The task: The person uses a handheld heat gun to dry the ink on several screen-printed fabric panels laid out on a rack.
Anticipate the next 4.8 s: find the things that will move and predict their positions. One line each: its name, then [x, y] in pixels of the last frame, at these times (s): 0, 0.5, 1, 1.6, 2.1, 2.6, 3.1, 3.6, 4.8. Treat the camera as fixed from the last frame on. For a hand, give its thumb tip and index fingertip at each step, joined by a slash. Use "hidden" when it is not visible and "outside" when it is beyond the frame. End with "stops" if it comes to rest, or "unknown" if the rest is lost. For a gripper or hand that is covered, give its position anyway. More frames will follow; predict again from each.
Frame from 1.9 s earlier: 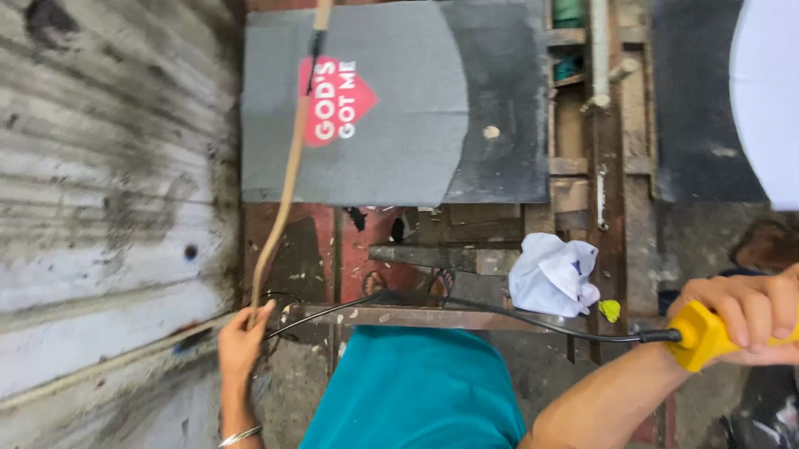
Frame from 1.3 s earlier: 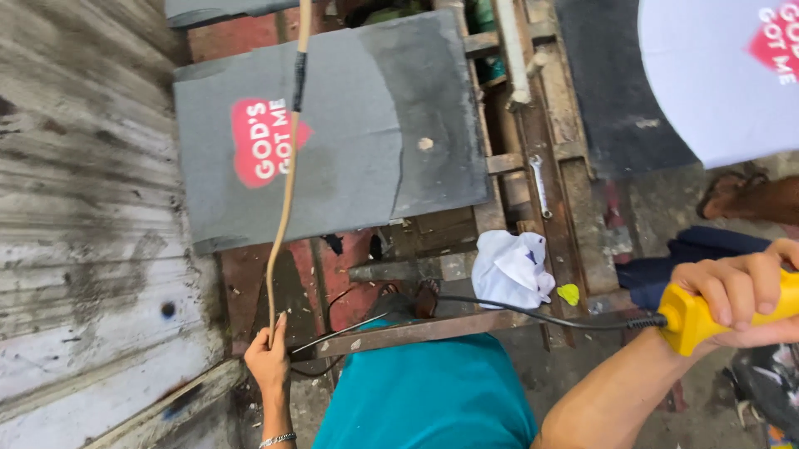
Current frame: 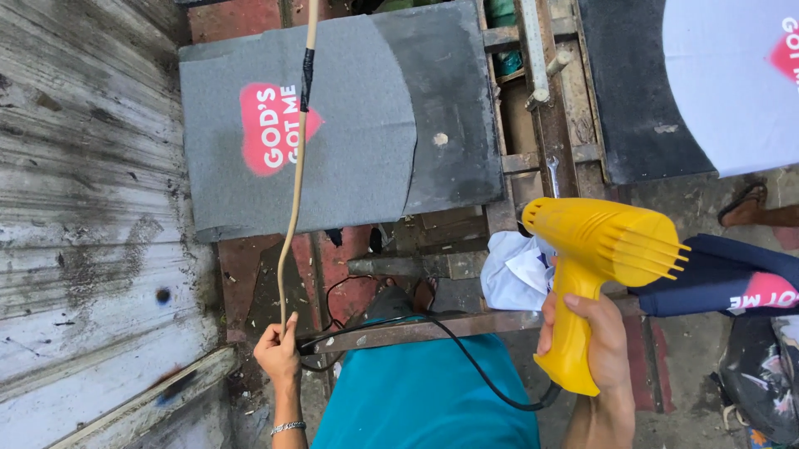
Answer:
yellow heat gun: [591, 262] [590, 248] [632, 243] [585, 250] [555, 260] [507, 276] [523, 279] [566, 259] [580, 263]
beige power cable with black tape: [298, 181] [292, 178] [296, 176] [291, 181] [298, 181] [306, 179] [311, 176] stops
right hand: [569, 296]/[553, 265] [562, 273]/[562, 273] [607, 269]/[593, 274] [556, 279]/[552, 277] [534, 295]/[530, 288] [493, 313]/[489, 310] [514, 315]/[511, 315] [544, 296]/[541, 288] [557, 301]/[551, 300]

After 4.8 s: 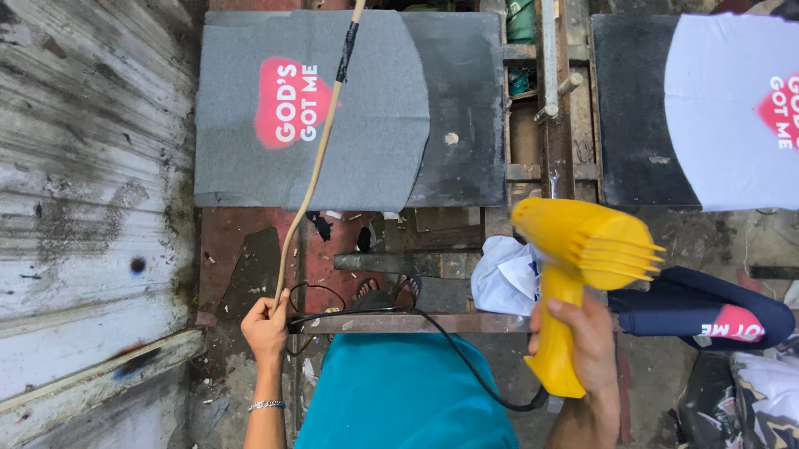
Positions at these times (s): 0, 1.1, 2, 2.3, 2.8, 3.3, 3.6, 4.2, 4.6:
yellow heat gun: [574, 266] [604, 314] [607, 322] [608, 328] [607, 326] [605, 322] [596, 317] stops
beige power cable with black tape: [320, 160] [311, 160] [307, 165] stops
right hand: [549, 299]/[543, 299] [582, 347]/[572, 346] [586, 358]/[576, 352] [588, 367]/[578, 364] [589, 364]/[579, 361] [584, 359]/[575, 357] [575, 352]/[568, 356] stops

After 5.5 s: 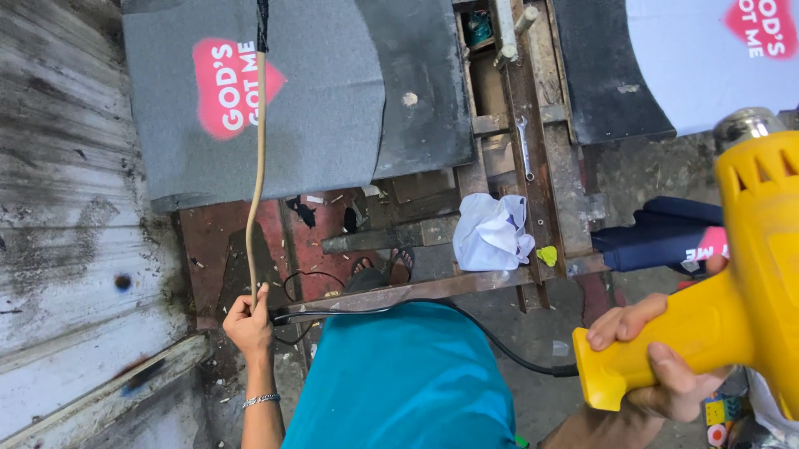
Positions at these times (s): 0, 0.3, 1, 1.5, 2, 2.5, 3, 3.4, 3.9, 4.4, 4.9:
yellow heat gun: [743, 293] [764, 329] [672, 442] [543, 421] [568, 368] [579, 344] [570, 319] [569, 313] [566, 307] [560, 301] [547, 277]
beige power cable with black tape: [261, 162] [260, 152] [262, 145] [214, 167] [260, 152] [259, 143] [256, 139] [260, 139] [254, 138] [262, 140] [255, 139]
left hand: [262, 287]/[261, 314] [262, 285]/[259, 314] [265, 310]/[252, 335] [237, 331]/[217, 358] [258, 304]/[233, 331] [264, 288]/[246, 319] [254, 288]/[251, 319] stops
right hand: [654, 352]/[629, 338] [660, 383]/[725, 301] outside/[616, 387] [495, 447]/[498, 413] [522, 392]/[520, 386] [536, 373]/[523, 374] [531, 352]/[522, 351] [531, 347]/[524, 348] [529, 339]/[524, 335] [523, 335]/[522, 329] [512, 308]/[509, 297]

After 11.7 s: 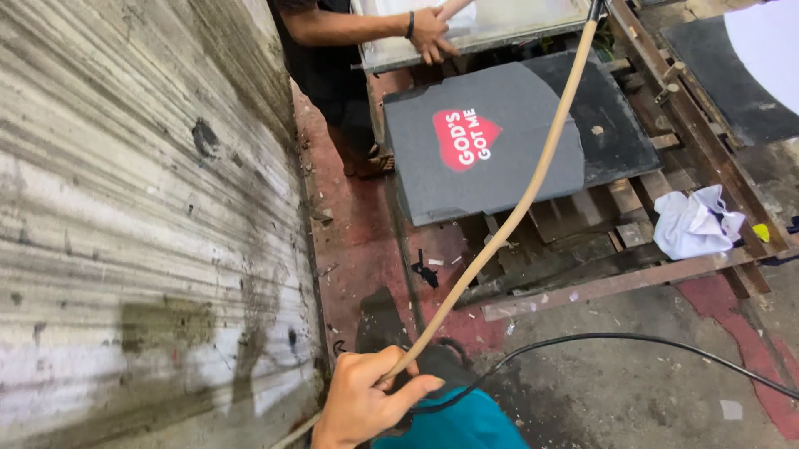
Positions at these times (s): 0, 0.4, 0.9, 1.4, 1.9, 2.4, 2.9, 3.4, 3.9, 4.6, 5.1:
yellow heat gun: hidden hidden [682, 372] [482, 147] [470, 137] [474, 125] [471, 136] [481, 119] [469, 125] [468, 128] [476, 128]
beige power cable with black tape: [516, 218] [428, 151] [392, 89] [426, 65] [421, 49] [408, 29] [395, 2] outside outside [409, 6] outside
left hand: [433, 379]/[415, 380] [336, 249]/[333, 240] [298, 130]/[300, 146] [328, 77]/[343, 96] [321, 51]/[334, 70] [324, 42]/[334, 57] [317, 25]/[325, 36] [323, 19]/[308, 36] [324, 23]/[332, 35] [331, 33]/[338, 45] [338, 10]/[339, 27]

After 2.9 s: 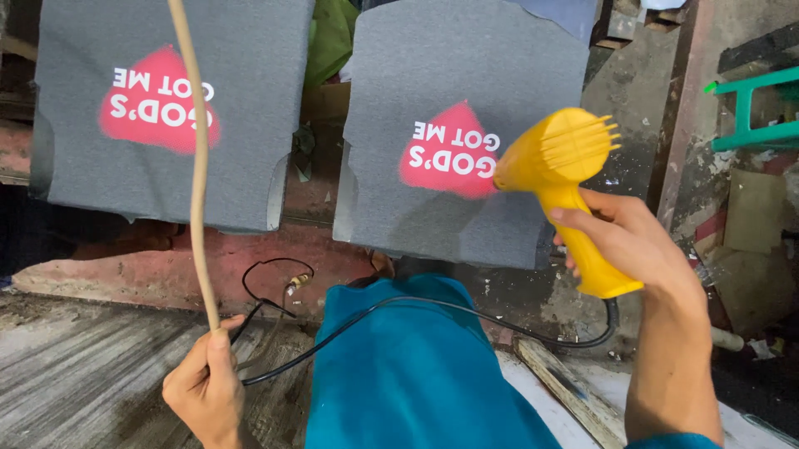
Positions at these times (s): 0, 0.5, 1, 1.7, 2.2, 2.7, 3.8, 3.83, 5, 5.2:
yellow heat gun: [558, 178] [552, 155] [557, 177] [556, 179] [558, 167] [541, 170] [523, 178] [518, 180] [496, 169] [485, 151]
beige power cable with black tape: [200, 168] [191, 155] [203, 148] [228, 149] [181, 126] [146, 115] [126, 106] [127, 108] [119, 123] [122, 126]
left hand: [215, 332]/[233, 318] [218, 324]/[240, 356] [233, 325]/[250, 311] [248, 313]/[266, 301] [192, 285]/[219, 287] [161, 266]/[176, 304] [134, 253]/[155, 293] [136, 253]/[155, 293] [124, 262]/[144, 297] [126, 263]/[141, 303]
right hand: [553, 213]/[543, 214] [543, 192]/[541, 199] [560, 213]/[551, 220] [559, 216]/[549, 219] [547, 204]/[543, 210] [533, 205]/[531, 211] [515, 214]/[511, 223] [511, 210]/[507, 219] [488, 208]/[484, 211] [473, 187]/[473, 195]

